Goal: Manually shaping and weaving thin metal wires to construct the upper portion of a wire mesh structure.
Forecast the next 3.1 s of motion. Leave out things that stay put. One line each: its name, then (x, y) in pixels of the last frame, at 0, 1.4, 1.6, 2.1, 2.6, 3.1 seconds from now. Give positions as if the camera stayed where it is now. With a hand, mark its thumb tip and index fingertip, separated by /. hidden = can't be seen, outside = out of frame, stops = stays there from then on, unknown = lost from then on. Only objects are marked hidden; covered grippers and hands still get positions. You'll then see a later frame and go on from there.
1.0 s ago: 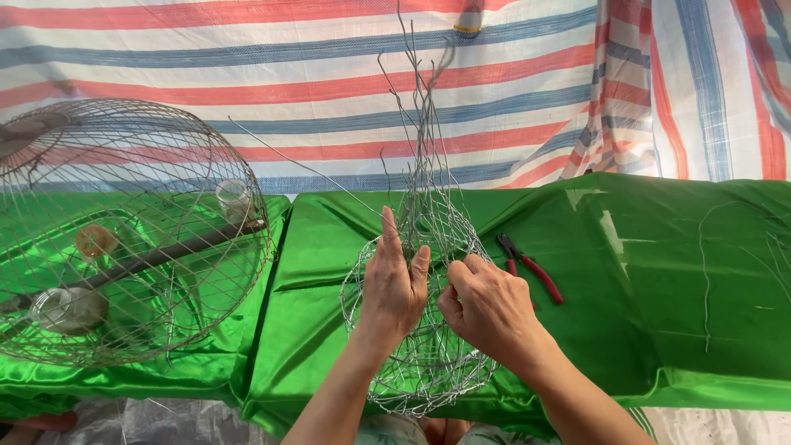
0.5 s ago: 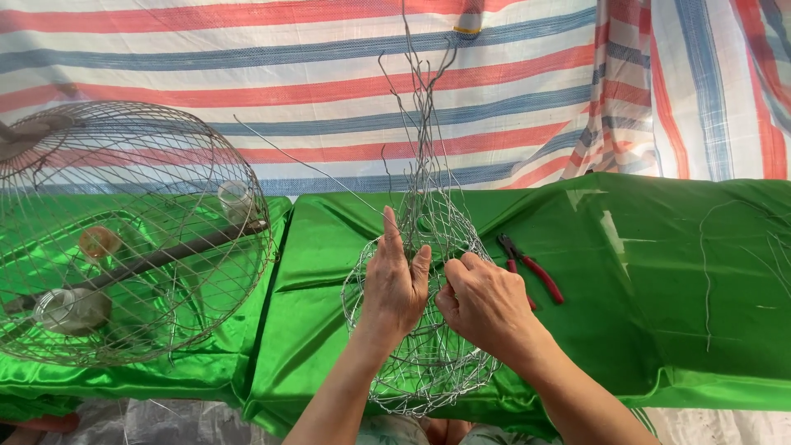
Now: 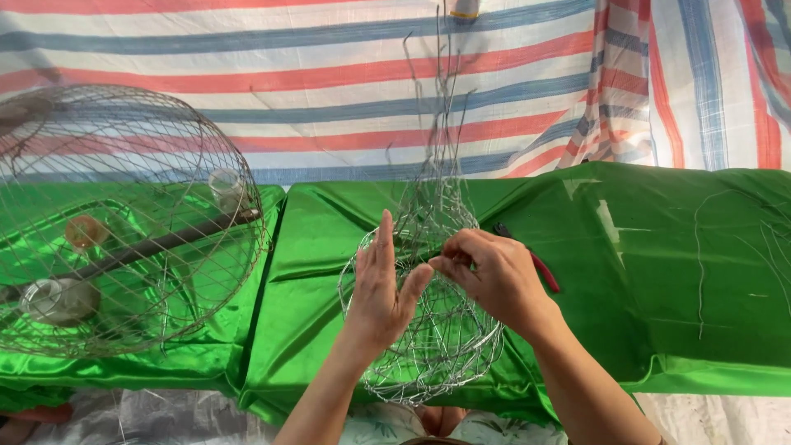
woven silver wire mesh basket: (423, 294) (417, 297) (419, 300) (401, 298) stops
left hand: (438, 277)/(388, 218) (393, 326)/(347, 282) (388, 323)/(346, 279) (361, 285)/(345, 268) (337, 281)/(322, 282) (346, 290)/(305, 255)
right hand: (439, 262)/(450, 260) (466, 325)/(486, 287) (455, 322)/(474, 285) (429, 313)/(444, 277) (425, 311)/(440, 279) (407, 315)/(424, 281)

